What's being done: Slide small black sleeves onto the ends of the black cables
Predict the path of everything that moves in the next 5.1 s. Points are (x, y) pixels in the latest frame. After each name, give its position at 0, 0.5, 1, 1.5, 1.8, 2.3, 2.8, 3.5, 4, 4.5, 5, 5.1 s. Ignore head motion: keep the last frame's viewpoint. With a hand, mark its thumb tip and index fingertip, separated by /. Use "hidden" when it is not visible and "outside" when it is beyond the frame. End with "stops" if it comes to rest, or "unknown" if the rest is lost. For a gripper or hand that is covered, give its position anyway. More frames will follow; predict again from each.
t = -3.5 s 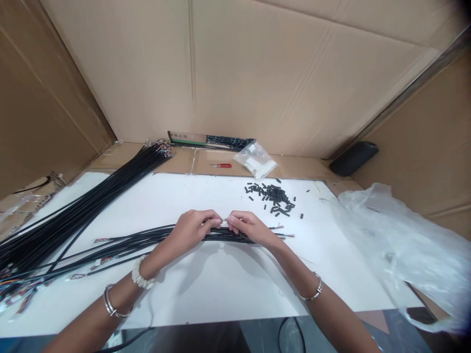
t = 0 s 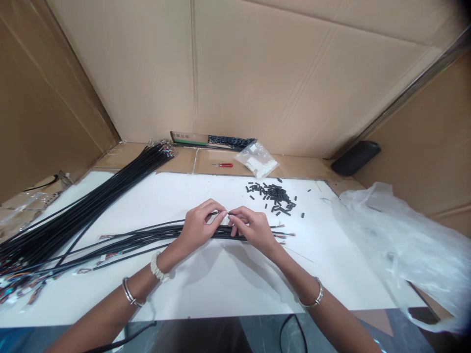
black cable: (123, 234) (123, 230) (123, 232) (126, 237) (126, 238) (129, 238) (127, 238) (128, 238) (140, 236) (144, 236) hidden hidden
small black sleeve: (230, 213) (230, 213) (228, 214) (222, 215) (217, 218) (212, 218) hidden hidden hidden hidden hidden hidden
left hand: (225, 213)/(226, 216) (225, 215)/(227, 216) (224, 217)/(226, 216) (220, 216)/(220, 222) (218, 220)/(214, 229) (213, 220)/(209, 225) (215, 222)/(210, 226) (221, 222)/(220, 231) (202, 224)/(196, 231) (217, 229)/(215, 234) stops
right hand: (231, 217)/(229, 218) (231, 219)/(229, 219) (232, 218)/(228, 217) (234, 214)/(231, 217) (232, 216)/(230, 220) (231, 215)/(229, 217) (229, 216)/(231, 228) (231, 216)/(238, 231) (253, 217)/(264, 233) (274, 192)/(270, 192) (261, 189)/(259, 185) (260, 189)/(259, 186)

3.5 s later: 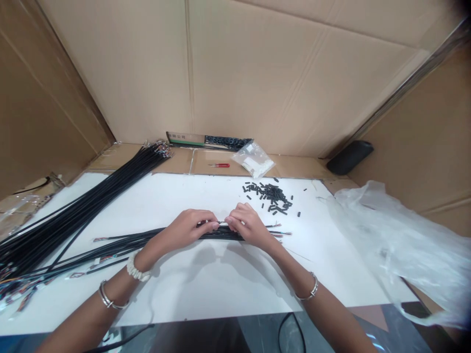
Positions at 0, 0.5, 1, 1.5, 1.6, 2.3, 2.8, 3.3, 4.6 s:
black cable: (122, 240) (135, 238) (139, 238) hidden hidden hidden hidden hidden hidden
left hand: (217, 223)/(216, 231) (198, 225)/(193, 232) (213, 229)/(212, 234) (215, 232)/(214, 234) (215, 232)/(214, 234) (215, 232)/(214, 234) (215, 233)/(215, 233) (168, 189)/(166, 185) (223, 202)/(223, 202)
right hand: (227, 216)/(235, 230) (250, 216)/(260, 232) (270, 191)/(267, 191) (257, 189)/(255, 185) (257, 189)/(255, 186) (256, 186)/(255, 187) (253, 184)/(250, 184) (253, 182)/(249, 180) (244, 191)/(247, 202)

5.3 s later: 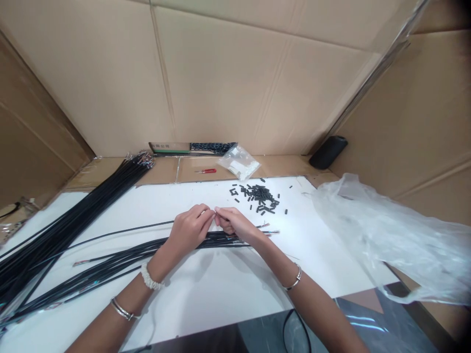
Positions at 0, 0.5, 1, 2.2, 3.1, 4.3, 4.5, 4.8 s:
black cable: (109, 234) (107, 238) (107, 237) (103, 239) stops
small black sleeve: hidden hidden hidden (211, 213) (210, 227) (213, 214) stops
right hand: (216, 207)/(219, 223) (217, 207)/(222, 223) (220, 219)/(213, 210) (217, 210)/(220, 213) (217, 216)/(216, 216) stops

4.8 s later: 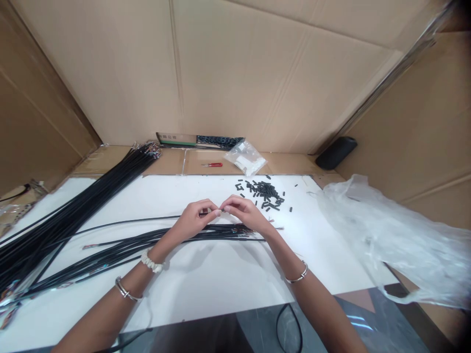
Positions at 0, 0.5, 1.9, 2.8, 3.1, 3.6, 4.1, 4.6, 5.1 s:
black cable: (113, 224) (113, 224) (104, 226) (102, 223) (104, 223) (105, 224) (104, 226) (108, 225) (108, 227)
small black sleeve: (222, 208) (223, 210) (221, 209) (219, 207) (217, 207) (215, 211) stops
left hand: (220, 211)/(220, 217) (220, 212)/(220, 219) (218, 208)/(219, 214) (214, 208)/(217, 212) (211, 212)/(215, 209) (204, 216)/(206, 219) (206, 216)/(205, 224) (208, 214)/(208, 222) (210, 214)/(211, 220)
right hand: (226, 208)/(221, 210) (226, 209)/(223, 210) (224, 209)/(222, 208) (221, 208)/(219, 207) (220, 209)/(218, 208) (220, 211)/(216, 212) (216, 214)/(215, 219) (217, 211)/(218, 220) (218, 210)/(220, 223)

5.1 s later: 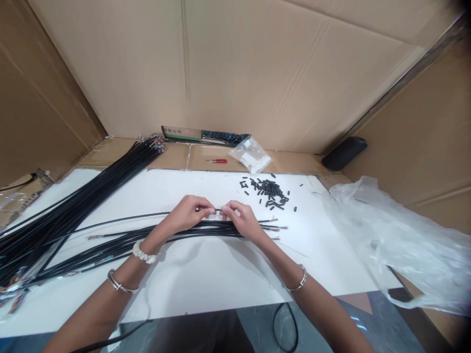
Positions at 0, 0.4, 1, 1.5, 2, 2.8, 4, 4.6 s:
black cable: (114, 219) (116, 218) (116, 219) (116, 221) (117, 223) (120, 224) (124, 224) (122, 229)
small black sleeve: (220, 210) (221, 208) (222, 208) (223, 207) (223, 207) (227, 214) (232, 206) (228, 209)
right hand: (223, 207)/(224, 220) (225, 205)/(224, 217) (225, 208)/(225, 218) (227, 204)/(225, 218) (228, 209)/(225, 211) (229, 215)/(232, 227) (234, 203)/(236, 218) (230, 205)/(235, 219)

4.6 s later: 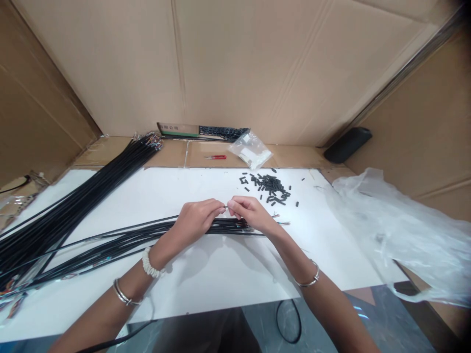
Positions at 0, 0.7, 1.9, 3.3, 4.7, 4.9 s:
black cable: (116, 230) (118, 229) (114, 230) (109, 231) (105, 232) (105, 232)
left hand: (221, 209)/(222, 215) (217, 209)/(216, 222) (225, 208)/(227, 207) (219, 204)/(223, 204) (218, 207)/(216, 209) (217, 207)/(215, 210)
right hand: (229, 203)/(234, 216) (228, 203)/(233, 217) (235, 201)/(236, 205) (231, 201)/(230, 200) stops

